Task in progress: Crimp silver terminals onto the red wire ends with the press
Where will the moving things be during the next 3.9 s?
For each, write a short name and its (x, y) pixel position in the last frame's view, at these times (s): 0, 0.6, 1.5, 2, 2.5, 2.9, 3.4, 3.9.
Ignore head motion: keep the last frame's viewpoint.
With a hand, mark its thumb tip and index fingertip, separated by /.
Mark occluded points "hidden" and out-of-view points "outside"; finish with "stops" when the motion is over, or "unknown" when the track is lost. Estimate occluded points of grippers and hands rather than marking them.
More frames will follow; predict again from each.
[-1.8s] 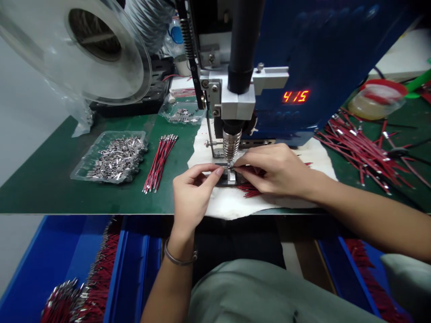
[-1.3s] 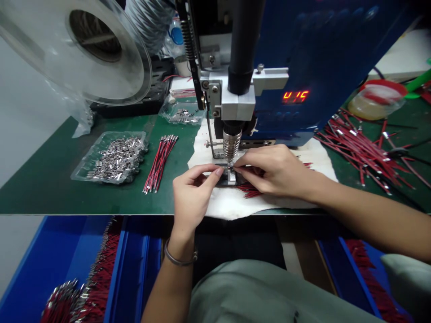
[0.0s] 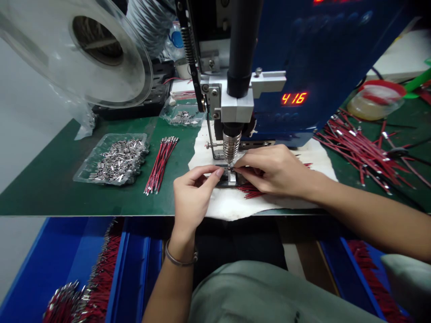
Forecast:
red wire with silver terminal: (232, 170) (232, 170) (232, 169) (232, 169) (232, 169) (232, 169) (232, 168) (260, 204)
left hand: (223, 171)/(221, 171) (223, 171)/(222, 170) (223, 171)/(221, 170) (222, 171)/(221, 170) (222, 171)/(221, 170) (222, 171)/(221, 170) (223, 171)/(221, 170) (260, 207)/(268, 191)
right hand: (242, 170)/(238, 172) (242, 171)/(238, 172) (242, 170)/(238, 171) (242, 170)/(237, 170) (242, 170)/(238, 171) (242, 170)/(238, 172) (244, 169)/(240, 172) (257, 207)/(258, 204)

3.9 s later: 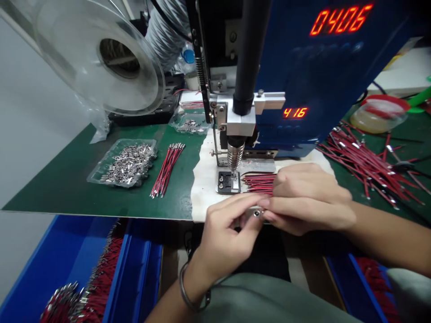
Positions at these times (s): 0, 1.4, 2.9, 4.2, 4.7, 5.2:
red wire with silver terminal: (263, 212) (153, 174) stops
small silver terminal: hidden hidden (169, 163) (226, 171) stops
left hand: (263, 214)/(271, 199) (136, 154)/(130, 155) (165, 162)/(167, 161) (224, 173)/(224, 168) stops
right hand: (259, 214)/(260, 211) (266, 195)/(266, 197) (269, 181)/(261, 182) (251, 178)/(247, 178) (254, 179)/(244, 180) (253, 179)/(243, 180)

